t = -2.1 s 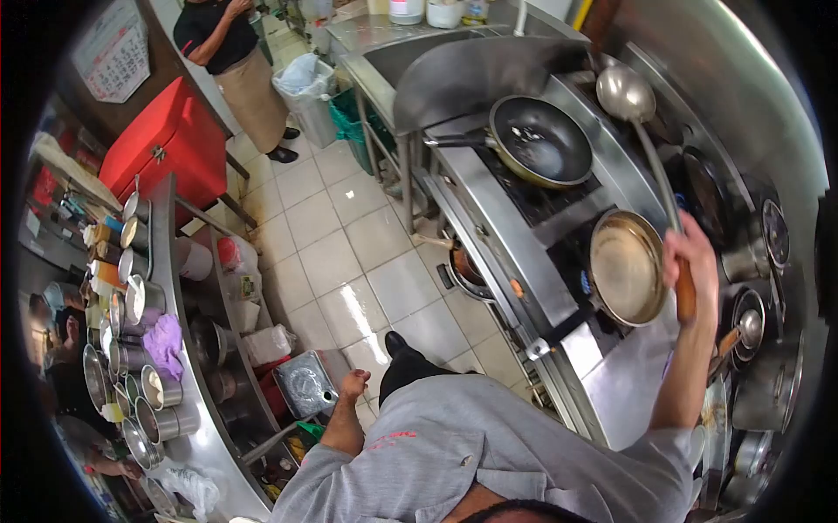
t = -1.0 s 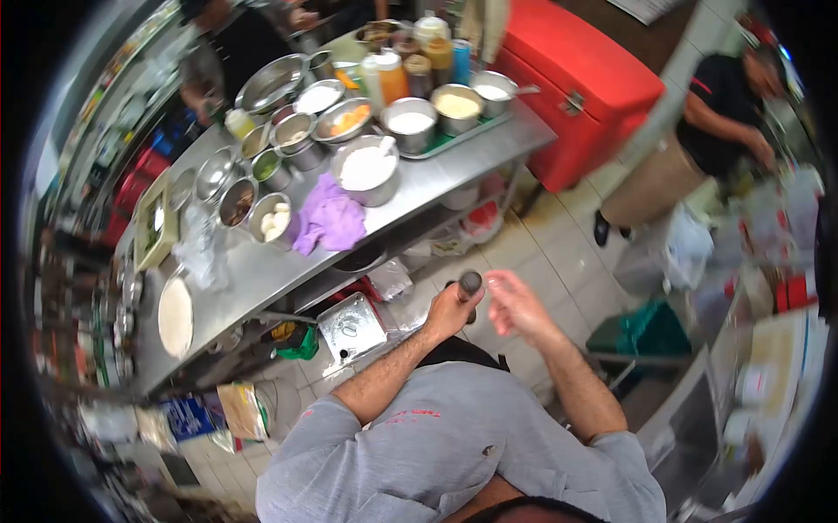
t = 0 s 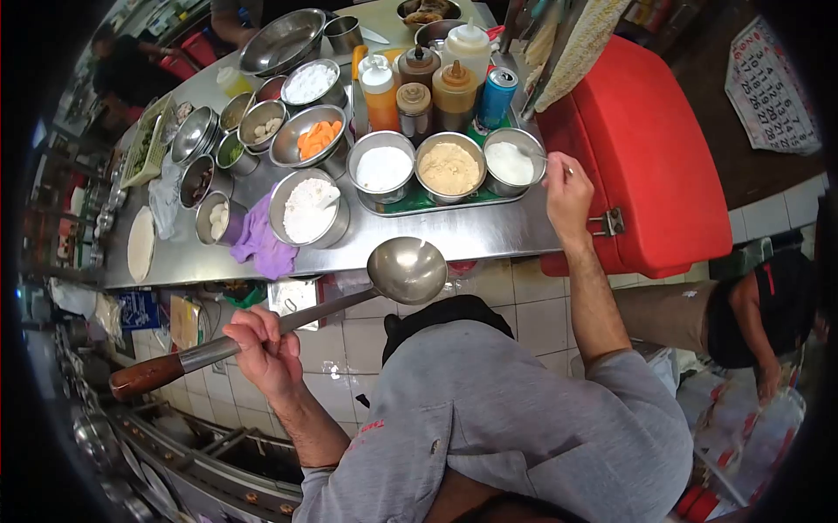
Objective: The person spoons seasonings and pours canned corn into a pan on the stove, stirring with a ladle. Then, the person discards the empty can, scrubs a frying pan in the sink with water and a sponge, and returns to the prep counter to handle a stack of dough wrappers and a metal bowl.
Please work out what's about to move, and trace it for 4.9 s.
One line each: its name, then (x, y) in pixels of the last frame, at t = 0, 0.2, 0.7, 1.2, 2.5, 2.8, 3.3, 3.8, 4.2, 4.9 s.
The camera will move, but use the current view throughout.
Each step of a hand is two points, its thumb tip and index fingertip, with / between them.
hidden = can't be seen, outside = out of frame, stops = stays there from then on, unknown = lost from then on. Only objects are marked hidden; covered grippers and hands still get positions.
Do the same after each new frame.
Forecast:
long metal ladle with wooden handle: (291, 322) (305, 314) (301, 290) (275, 299) (256, 305) (253, 301) (258, 294) (293, 278) (286, 281) (312, 258)
small metal spoon: (542, 158) (535, 173) (527, 185) (406, 161) (410, 167) (402, 173) (424, 174) (478, 187) (472, 187) (494, 186)
left hand: (222, 325)/(261, 330) (234, 321)/(273, 325) (240, 288)/(276, 300) (235, 296)/(264, 305) (211, 308)/(244, 313) (207, 304)/(240, 310) (209, 297)/(241, 303) (240, 273)/(277, 286) (231, 279)/(268, 290) (240, 251)/(273, 267)
right hand: (550, 157)/(547, 156) (538, 183)/(538, 182) (537, 211)/(536, 200) (414, 172)/(413, 166) (425, 170)/(419, 173) (423, 166)/(414, 173) (456, 168)/(444, 173) (492, 193)/(491, 193) (492, 179)/(484, 189) (525, 179)/(515, 185)

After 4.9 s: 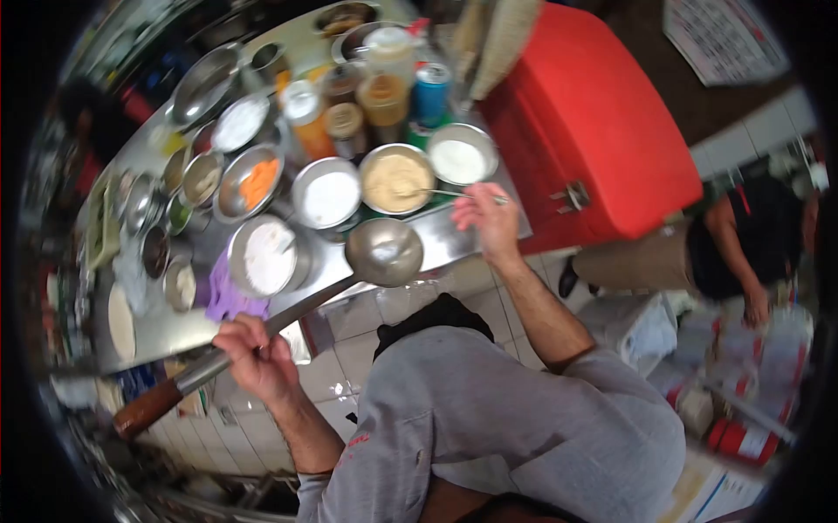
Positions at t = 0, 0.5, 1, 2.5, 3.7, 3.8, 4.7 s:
long metal ladle with wooden handle: (280, 320) (289, 303) (261, 345) (274, 345) (320, 317) (328, 314) (332, 347)
small metal spoon: (445, 192) (460, 243) (433, 190) (436, 192) (480, 171) (487, 171) (428, 187)
left hand: (211, 334)/(246, 339) (215, 309)/(251, 317) (205, 360)/(241, 361) (216, 360)/(255, 358) (256, 332)/(298, 333) (263, 327)/(303, 328) (271, 380)/(312, 370)
right hand: (476, 179)/(467, 186) (480, 255)/(472, 256) (456, 193)/(450, 195) (475, 181)/(460, 189) (517, 171)/(502, 175) (524, 169)/(509, 175) (450, 181)/(443, 186)

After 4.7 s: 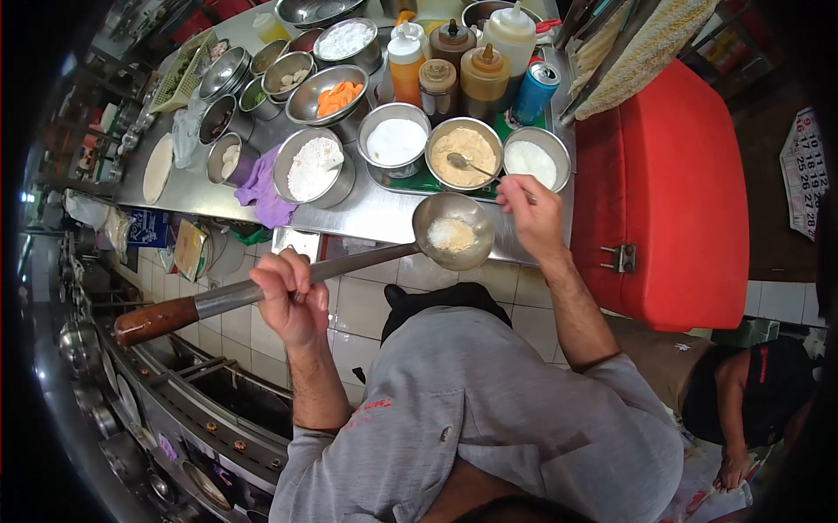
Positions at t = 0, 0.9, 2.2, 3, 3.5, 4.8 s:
long metal ladle with wooden handle: (317, 271) (273, 283) (177, 416) (183, 453) (198, 469) hidden
left hand: (247, 271)/(288, 282) (231, 282)/(265, 291) (160, 422)/(163, 428) (340, 423)/(345, 421) (242, 432)/(243, 430) (182, 326)/(186, 328)
right hand: (510, 179)/(502, 180) (540, 196)/(528, 194) (150, 438)/(172, 460) (174, 440)/(172, 444) (196, 468)/(198, 466) (218, 73)/(240, 61)

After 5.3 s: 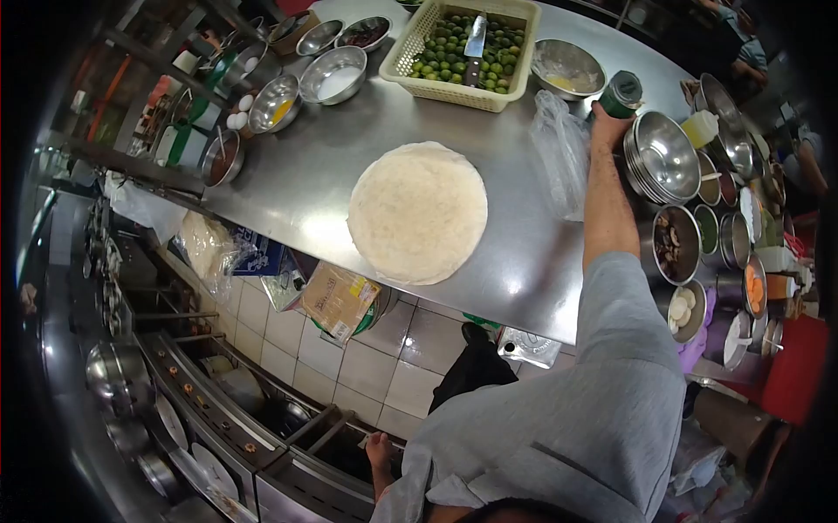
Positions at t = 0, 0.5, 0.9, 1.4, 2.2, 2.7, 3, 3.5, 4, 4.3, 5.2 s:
green can of corn: (619, 95) (569, 127) (591, 111) (574, 181) (460, 198) (318, 515) outside outside outside outside outside
left hand: (386, 431)/(384, 430) (372, 404)/(368, 403) (363, 382)/(354, 375) (567, 214)/(542, 152) (490, 229)/(424, 171) (347, 515)/(294, 514) outside outside outside outside outside
right hand: (593, 98)/(629, 105) (544, 137)/(582, 114) (561, 122)/(603, 95) (543, 205)/(580, 148) (614, 212)/(625, 179) unknown

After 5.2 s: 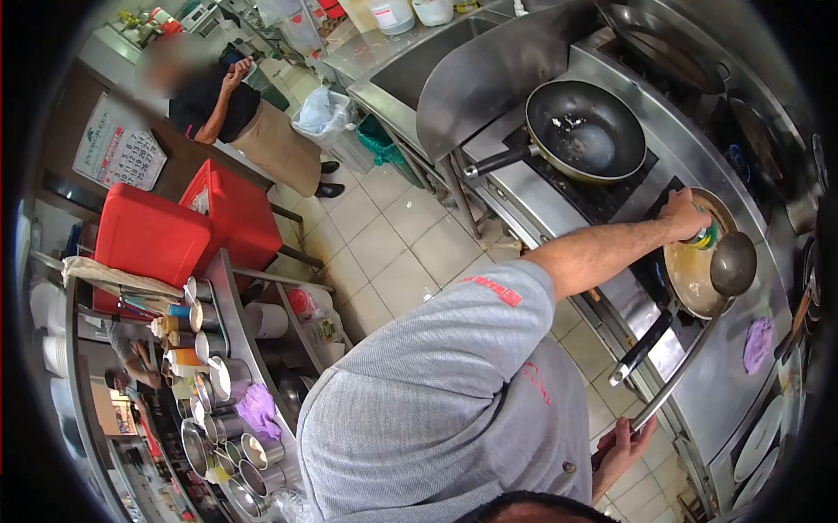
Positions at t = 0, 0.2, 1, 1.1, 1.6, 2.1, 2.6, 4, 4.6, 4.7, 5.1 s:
long metal ladle with wooden handle: (681, 369) (688, 376) (663, 383) (668, 372) (678, 344) (684, 344) (675, 334) (700, 347) (716, 363) (714, 360) (704, 365)
green can of corn: (703, 231) (713, 228) (712, 240) (719, 236) (701, 220) (666, 235) (659, 230) (695, 217) (719, 248) stops
left hand: (705, 220)/(688, 199) (713, 215)/(693, 191) (713, 215)/(707, 226) (716, 215)/(710, 226) (682, 204)/(700, 224) (668, 249)/(676, 226) (659, 237)/(665, 214) (686, 237)/(698, 196) (715, 266)/(725, 231) (714, 266)/(725, 231) (712, 260)/(733, 227)
right hand: (626, 415)/(649, 405) (625, 426)/(649, 416) (611, 435)/(639, 418) (609, 432)/(638, 415) (654, 381)/(665, 369) (639, 408)/(666, 390) (665, 376)/(669, 356) (687, 404)/(693, 379) (678, 416)/(702, 396) (669, 418)/(698, 400) (663, 420)/(690, 403)

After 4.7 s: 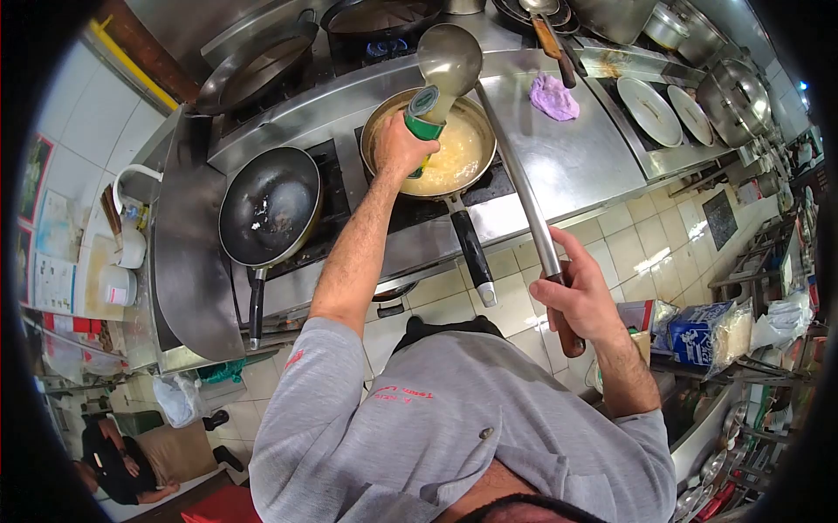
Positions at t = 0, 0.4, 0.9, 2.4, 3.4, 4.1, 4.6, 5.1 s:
long metal ladle with wooden handle: (521, 183) (524, 190) (516, 199) (539, 186) (522, 194) (484, 214) (512, 184) (482, 188)
green can of corn: (420, 128) (426, 126) (354, 107) (428, 129) (386, 132) (334, 96) (318, 245) (274, 434)
left hand: (434, 143)/(409, 114) (428, 142)/(409, 103) (364, 113)/(376, 91) (437, 148)/(411, 112) (395, 144)/(402, 108) (340, 108)/(339, 68) (311, 255)/(268, 235) (259, 447)/(237, 447)
right hand: (537, 285)/(544, 231) (541, 283)/(546, 234) (532, 279)/(536, 239) (567, 270)/(560, 225) (540, 272)/(545, 228) (524, 268)/(510, 239) (555, 250)/(545, 210) (536, 227)/(520, 185)

